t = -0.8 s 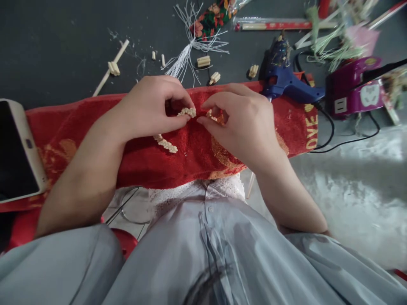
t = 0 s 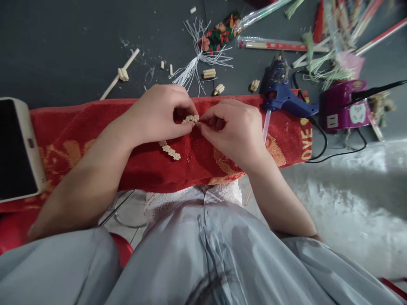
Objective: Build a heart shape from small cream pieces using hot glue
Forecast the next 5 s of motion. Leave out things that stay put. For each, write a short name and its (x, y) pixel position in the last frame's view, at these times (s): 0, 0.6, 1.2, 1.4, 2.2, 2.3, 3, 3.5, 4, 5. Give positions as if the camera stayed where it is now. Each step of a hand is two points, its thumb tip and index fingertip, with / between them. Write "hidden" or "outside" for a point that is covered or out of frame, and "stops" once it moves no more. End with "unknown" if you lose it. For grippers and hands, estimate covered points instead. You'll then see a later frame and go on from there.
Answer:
blue hot glue gun: (279, 93) (279, 93) (279, 93) (279, 93) (279, 93) (279, 93) (279, 93) (279, 90) (299, 104) (238, 166)
right hand: (203, 124)/(202, 126) (204, 124)/(203, 130) (206, 124)/(204, 131) (206, 123)/(203, 129) (205, 124)/(205, 132) (209, 125)/(209, 131) (248, 106)/(248, 107) (283, 109)/(285, 93) (291, 128)/(285, 104) (243, 167)/(229, 151)

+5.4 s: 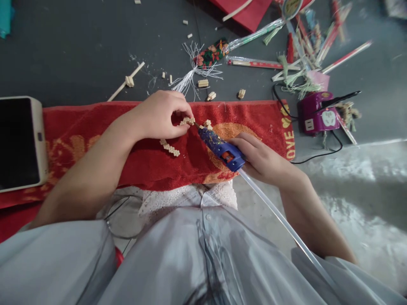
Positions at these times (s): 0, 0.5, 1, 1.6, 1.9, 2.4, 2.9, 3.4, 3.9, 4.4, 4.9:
short strip of cream pieces: (208, 125) (208, 125) (208, 125) (208, 125) (208, 125) (208, 125) (208, 125) (208, 125) (208, 125) (204, 128) (198, 130)
blue hot glue gun: (224, 150) (223, 150) (224, 151) (224, 150) (224, 151) (224, 150) (224, 150) (237, 147) (252, 110) stops
right hand: (231, 160)/(221, 146) (230, 159)/(220, 146) (230, 157)/(221, 146) (230, 156)/(221, 147) (231, 158)/(221, 148) (231, 160)/(220, 148) (230, 161)/(222, 148) (244, 154)/(233, 143) (250, 123)/(250, 113) (205, 132)/(209, 139) (201, 135)/(204, 142)

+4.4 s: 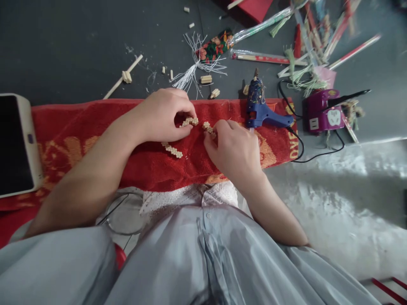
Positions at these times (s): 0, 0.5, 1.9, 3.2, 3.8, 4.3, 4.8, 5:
long curved chain of cream pieces: (185, 123) (184, 124) (185, 124) (184, 125) (184, 125) (176, 134) stops
short strip of cream pieces: (209, 128) (201, 130) (202, 127) (198, 125) (203, 131) (202, 139) stops
left hand: (189, 125)/(194, 125) (190, 125)/(194, 126) (194, 122)/(194, 127) (193, 122)/(192, 127) (193, 122)/(193, 127) (184, 118)/(194, 119) (180, 157)/(162, 117) (180, 154)/(168, 119)
right hand: (208, 132)/(213, 139) (204, 135)/(207, 142) (207, 132)/(207, 138) (202, 128)/(201, 137) (209, 139)/(208, 140) (205, 153)/(208, 152) (209, 142)/(194, 120) (205, 142)/(188, 123)

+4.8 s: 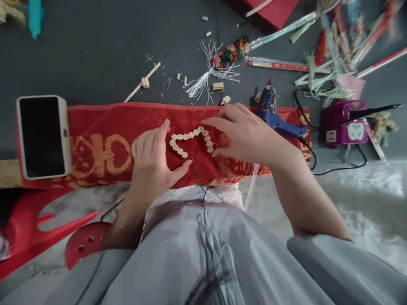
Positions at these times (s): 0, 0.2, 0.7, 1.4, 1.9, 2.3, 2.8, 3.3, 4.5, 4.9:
long curved chain of cream pieces: (184, 137) (184, 137) (183, 136) (182, 135) (186, 135) (186, 135) (186, 135) (175, 150) stops
left hand: (187, 158)/(173, 121) (187, 156)/(178, 123) (182, 153)/(175, 121) (180, 155)/(177, 124) (182, 135)/(190, 121) unknown
right hand: (215, 147)/(203, 125) (212, 146)/(197, 127) (207, 149)/(195, 128) (204, 153)/(196, 128) (222, 143)/(221, 144) (200, 145)/(211, 147) (203, 142)/(209, 147) (204, 143)/(210, 147) (203, 141)/(208, 146) (197, 156)/(208, 153)

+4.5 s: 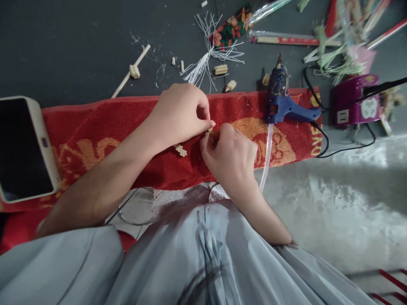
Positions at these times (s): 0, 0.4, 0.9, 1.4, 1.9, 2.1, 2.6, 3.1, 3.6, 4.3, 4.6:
long curved chain of cream pieces: (181, 150) (180, 150) (179, 149) (178, 149) (179, 150) (180, 150) (179, 149) (179, 149) (179, 149) (186, 131) (186, 131)
short strip of cream pieces: (210, 132) (211, 140) stops
left hand: (213, 123)/(204, 125) (211, 124)/(205, 125) (213, 123)/(204, 124) (213, 122)/(203, 124) (212, 122)/(204, 124) (212, 122)/(205, 125) (213, 122)/(203, 124) (213, 122)/(204, 124) (212, 122)/(203, 125) (204, 102)/(204, 108) (164, 137)/(175, 109)
right hand: (208, 135)/(214, 141) (204, 153)/(215, 148) (213, 148)/(210, 142) (211, 148)/(206, 139) (212, 147)/(205, 140) (213, 146)/(205, 141) (210, 151)/(211, 146) (212, 149)/(212, 152) (211, 147)/(214, 152) (215, 153)/(218, 147) (217, 147)/(206, 113)

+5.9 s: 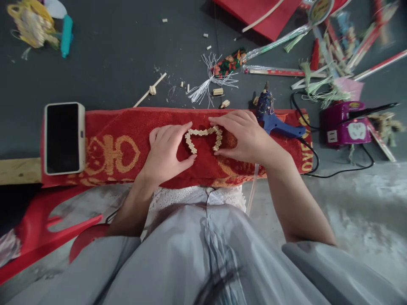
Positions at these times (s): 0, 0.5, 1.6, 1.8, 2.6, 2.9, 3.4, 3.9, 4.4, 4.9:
left hand: (192, 153)/(194, 125) (190, 151)/(193, 125) (183, 147)/(189, 128) (183, 146)/(188, 129) (181, 144)/(188, 129) (179, 142)/(185, 127) (178, 142)/(185, 130) (190, 154)/(193, 124) (191, 153)/(194, 124) (201, 142)/(210, 124)
right hand: (214, 150)/(207, 122) (214, 151)/(207, 123) (219, 148)/(216, 124) (219, 148)/(215, 124) (218, 149)/(217, 122) (214, 152)/(214, 122) (216, 150)/(212, 126) (220, 149)/(212, 118) (221, 148)/(213, 118) (226, 148)/(229, 133)

